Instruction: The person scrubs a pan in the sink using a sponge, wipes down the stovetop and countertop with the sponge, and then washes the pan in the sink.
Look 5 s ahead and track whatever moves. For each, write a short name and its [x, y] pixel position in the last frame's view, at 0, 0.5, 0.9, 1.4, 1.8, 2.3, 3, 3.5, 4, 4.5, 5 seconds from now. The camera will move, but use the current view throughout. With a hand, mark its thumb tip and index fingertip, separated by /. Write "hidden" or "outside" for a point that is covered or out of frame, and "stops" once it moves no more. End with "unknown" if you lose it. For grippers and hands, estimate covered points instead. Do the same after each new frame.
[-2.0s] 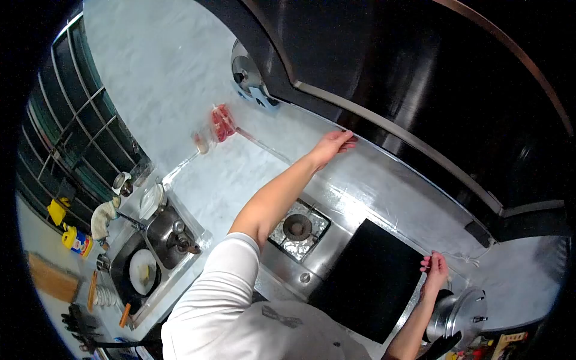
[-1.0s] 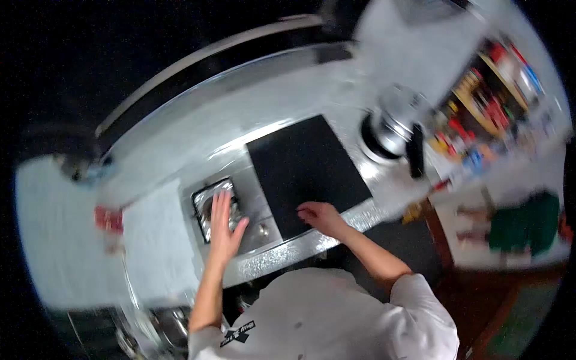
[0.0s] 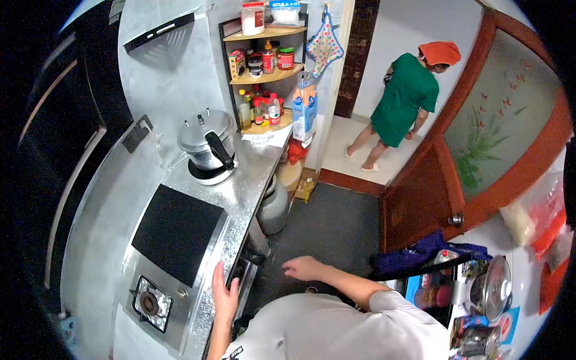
left hand: [235, 281]/[221, 264] [301, 249]/[293, 229] [316, 221]/[311, 203] [308, 174]/[305, 160] [317, 156]/[315, 145] [358, 129]/[357, 119] [387, 111]/[389, 106] [388, 104]/[390, 98] [389, 101]/[392, 96] [403, 90]/[404, 84] [408, 83]/[409, 75]
right hand: [286, 274]/[284, 268] [344, 257]/[342, 252] [354, 245]/[353, 240] [342, 195]/[341, 192] [352, 183]/[352, 183] [386, 154]/[386, 154] [398, 142]/[398, 145] [400, 133]/[400, 134] [399, 139]/[400, 139] [401, 136]/[400, 138] [397, 145]/[397, 148]

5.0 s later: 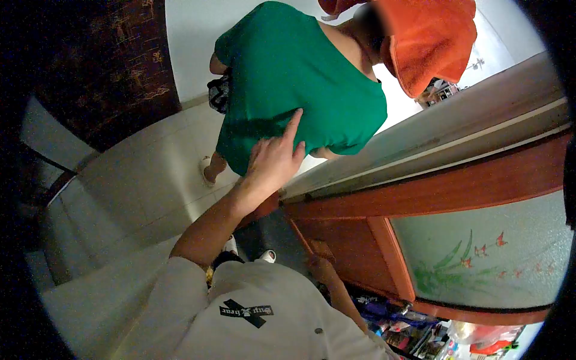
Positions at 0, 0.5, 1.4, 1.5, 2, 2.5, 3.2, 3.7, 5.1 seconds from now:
left hand: [300, 144]/[297, 108] [299, 136]/[298, 103] [282, 207]/[276, 182] [287, 230]/[283, 208] [301, 282]/[303, 263] [320, 285]/[331, 270] [306, 273]/[310, 256] [328, 310]/[336, 298] [282, 245]/[289, 232]
right hand: [307, 262]/[308, 258] [304, 259]/[302, 255] [307, 288]/[307, 281] [308, 284]/[310, 277] [327, 310]/[328, 308] [324, 317]/[323, 316] [326, 302]/[326, 303] [320, 344]/[320, 342] [311, 292]/[312, 288]

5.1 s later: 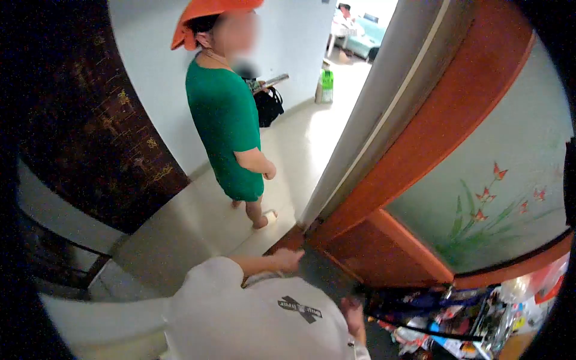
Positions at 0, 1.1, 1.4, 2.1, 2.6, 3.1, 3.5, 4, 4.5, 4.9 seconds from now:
left hand: [297, 267]/[302, 254] [270, 226]/[270, 216] [270, 228]/[271, 217] [302, 260]/[305, 249] [352, 301]/[356, 289] [370, 325]/[376, 317] [397, 348]/[402, 343] outside outside outside
right hand: [341, 305]/[342, 301] [406, 99]/[418, 66] [390, 116]/[399, 84] [360, 306]/[366, 293] [361, 357]/[363, 354] outside outside outside outside outside

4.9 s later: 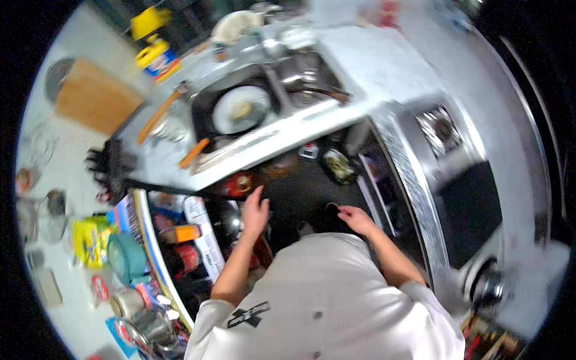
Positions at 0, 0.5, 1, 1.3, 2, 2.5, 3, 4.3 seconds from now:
yellow sponge: [241, 111] [241, 111] [241, 111] [241, 111] [245, 110] [244, 121] [229, 105] [234, 104]
left hand: [266, 201]/[260, 187] [238, 171]/[230, 161] [227, 136]/[219, 127] [225, 137]/[218, 126] [226, 138]/[219, 127] [226, 137]/[219, 127] [225, 105]/[235, 103] [228, 97]/[235, 97]
right hand: [339, 215]/[339, 208] [305, 152]/[302, 147] [273, 125]/[273, 124] [249, 115]/[247, 111] [249, 108]/[248, 107] [248, 117]/[249, 117] [230, 106]/[231, 105] [238, 104]/[240, 109]

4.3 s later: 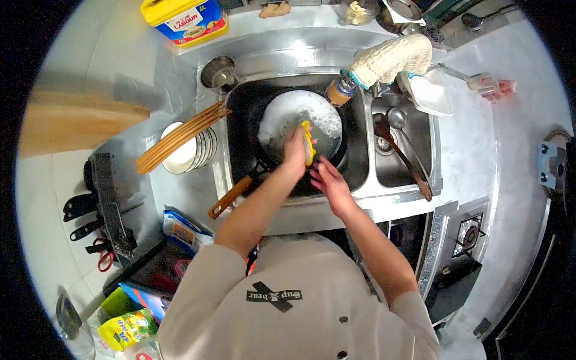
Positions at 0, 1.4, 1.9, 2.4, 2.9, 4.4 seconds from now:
yellow sponge: [308, 143] hidden [289, 126] [291, 129] [289, 140] [446, 279]
left hand: [301, 128]/[309, 127] [296, 116]/[303, 130] [302, 129]/[288, 112] [300, 133]/[292, 116] [281, 127]/[291, 129] [438, 282]/[441, 283]
right hand: [321, 165]/[316, 159] [326, 186]/[328, 173] [327, 200]/[329, 190] [361, 231]/[361, 224] [390, 278]/[391, 270] [405, 302]/[404, 300]

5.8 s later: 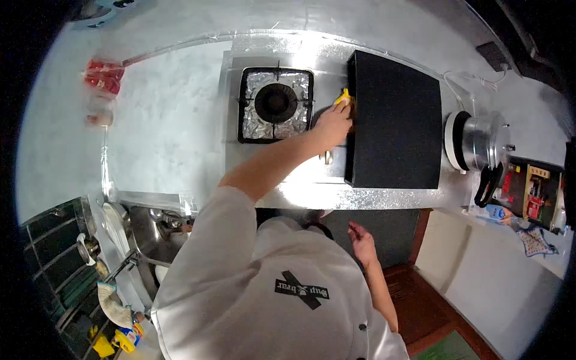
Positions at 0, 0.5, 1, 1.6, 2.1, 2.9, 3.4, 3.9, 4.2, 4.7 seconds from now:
yellow sponge: [343, 102] [348, 72] [314, 62] [345, 116] [336, 93] [322, 130] [312, 159] [309, 161] [313, 160] [310, 154]
left hand: [342, 129]/[347, 121] [355, 92]/[357, 79] [322, 77]/[327, 62] [343, 143]/[343, 138] [336, 108]/[342, 99] [314, 150]/[328, 135] [313, 190]/[323, 167] [310, 188]/[323, 172] [313, 185]/[327, 170] [311, 187]/[326, 167]
right hand: [350, 230]/[350, 224] [353, 248]/[352, 243] [351, 238]/[352, 233] [340, 242]/[342, 235] [340, 248]/[342, 242] [342, 238]/[344, 233] [336, 235]/[336, 230] stops

